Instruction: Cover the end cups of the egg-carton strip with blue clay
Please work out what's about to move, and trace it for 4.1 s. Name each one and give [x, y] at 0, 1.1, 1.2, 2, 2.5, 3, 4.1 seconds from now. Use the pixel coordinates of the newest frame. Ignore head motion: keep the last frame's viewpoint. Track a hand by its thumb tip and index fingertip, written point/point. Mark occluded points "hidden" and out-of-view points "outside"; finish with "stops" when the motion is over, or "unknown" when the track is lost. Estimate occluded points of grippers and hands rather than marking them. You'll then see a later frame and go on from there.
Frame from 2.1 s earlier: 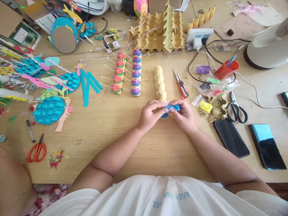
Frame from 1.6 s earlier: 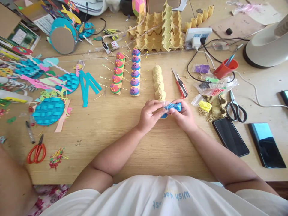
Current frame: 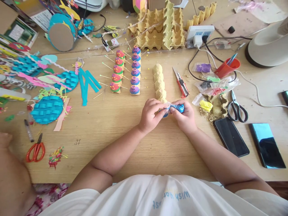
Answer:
small piece of blue clay: hidden [162, 97] [162, 97] [160, 98] [161, 99] [155, 94] [163, 100]
left hand: [167, 109]/[167, 108] [169, 112]/[163, 96] [169, 111]/[163, 96] [164, 108]/[160, 97] [164, 107]/[162, 99] [165, 108]/[155, 93] [168, 111]/[163, 98]
right hand: [169, 108]/[173, 107] [175, 106]/[174, 101] [174, 107]/[173, 101] [172, 107]/[172, 104] [172, 107]/[172, 101] [177, 103]/[173, 101] [171, 107]/[171, 110]

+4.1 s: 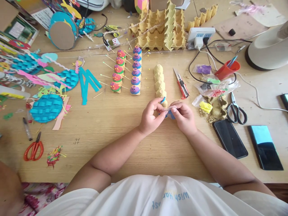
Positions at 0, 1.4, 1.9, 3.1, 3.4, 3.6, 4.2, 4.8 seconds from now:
small plastic bag of blue clay: [170, 112] [182, 102] stops
small piece of blue clay: [163, 100] [167, 109] [169, 105] [170, 108] [173, 107] [173, 105] [178, 103] [173, 106]
left hand: [168, 111]/[163, 99] [150, 107]/[167, 108] [149, 106]/[169, 103] [147, 104]/[169, 104] [153, 110]/[172, 106] [152, 111]/[171, 104] [149, 107]/[169, 104] [154, 111]/[173, 108]
right hand: [171, 108]/[171, 111] [166, 112]/[165, 105] [168, 111]/[171, 103] [172, 108]/[171, 108] [175, 106]/[174, 106] [175, 108]/[170, 103] [179, 105]/[176, 104] [172, 108]/[171, 105]

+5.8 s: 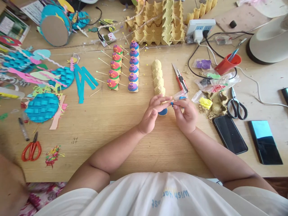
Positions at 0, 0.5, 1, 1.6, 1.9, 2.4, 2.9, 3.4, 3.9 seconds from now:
small piece of blue clay: [172, 103] [165, 95] [168, 96] [170, 99] [176, 101] [173, 103] [166, 99] [166, 95] [160, 96]
left hand: [152, 111]/[174, 102] [149, 113]/[166, 93] [153, 115]/[169, 96] [149, 112]/[171, 99] [152, 111]/[173, 103] [151, 110]/[173, 103] [143, 103]/[169, 97] [143, 105]/[170, 96] [138, 98]/[168, 94]
right hand: [173, 105]/[170, 104] [164, 117]/[166, 93] [166, 114]/[169, 91] [171, 109]/[168, 96] [175, 103]/[174, 101] [173, 104]/[174, 102] [171, 111]/[164, 100] [165, 113]/[165, 92] [162, 114]/[160, 96]

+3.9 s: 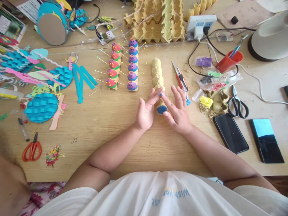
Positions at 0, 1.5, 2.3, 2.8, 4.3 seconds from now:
small piece of blue clay: [160, 95] [160, 101] [164, 108] [173, 102] [165, 106]
left hand: [137, 97]/[168, 93] [156, 98]/[163, 98] [165, 112]/[163, 92] [158, 102]/[163, 93] [166, 108]/[168, 105]
right hand: [162, 113]/[159, 95] [167, 107]/[165, 95] [165, 114]/[166, 109] [171, 103]/[168, 102] [168, 105]/[167, 110]

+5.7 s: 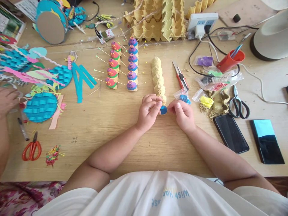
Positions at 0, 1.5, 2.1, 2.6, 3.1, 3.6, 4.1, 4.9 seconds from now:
small piece of blue clay: hidden [166, 104] [165, 104] [173, 104] [167, 107] [165, 109] [166, 107] [174, 104]
left hand: [161, 102]/[158, 114] [164, 105]/[168, 99] [164, 104]/[166, 104] [156, 102]/[165, 103] [166, 108]/[168, 106] [169, 110]/[170, 105] [168, 109]/[169, 103] [162, 103]/[163, 99]
right hand: [175, 102]/[167, 110] [168, 104]/[164, 107] [171, 104]/[166, 104] [168, 105]/[171, 107] [175, 103]/[168, 110] [170, 105]/[171, 111] [167, 107]/[167, 108] [176, 98]/[170, 113]

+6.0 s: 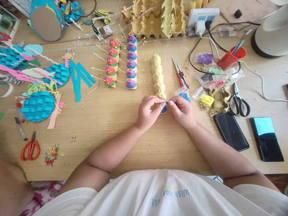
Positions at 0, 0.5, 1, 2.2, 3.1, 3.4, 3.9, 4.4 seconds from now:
yellow egg-carton strip with a blue end: [159, 83] [159, 83] [160, 83] [164, 88] [164, 85] [162, 76] [166, 80] [166, 81]
left hand: [165, 102]/[164, 103] [159, 98]/[155, 90] [160, 98]/[158, 90] [164, 99]/[162, 94] [163, 99]/[159, 94] [165, 102]/[160, 96] [161, 98]/[161, 96] [162, 98]/[161, 95]
right hand: [168, 101]/[168, 107] [166, 97]/[167, 100] [166, 99]/[166, 99] [165, 101]/[167, 103] [165, 104]/[171, 98] [167, 103]/[173, 95] [168, 101]/[169, 95] [168, 101]/[168, 94]

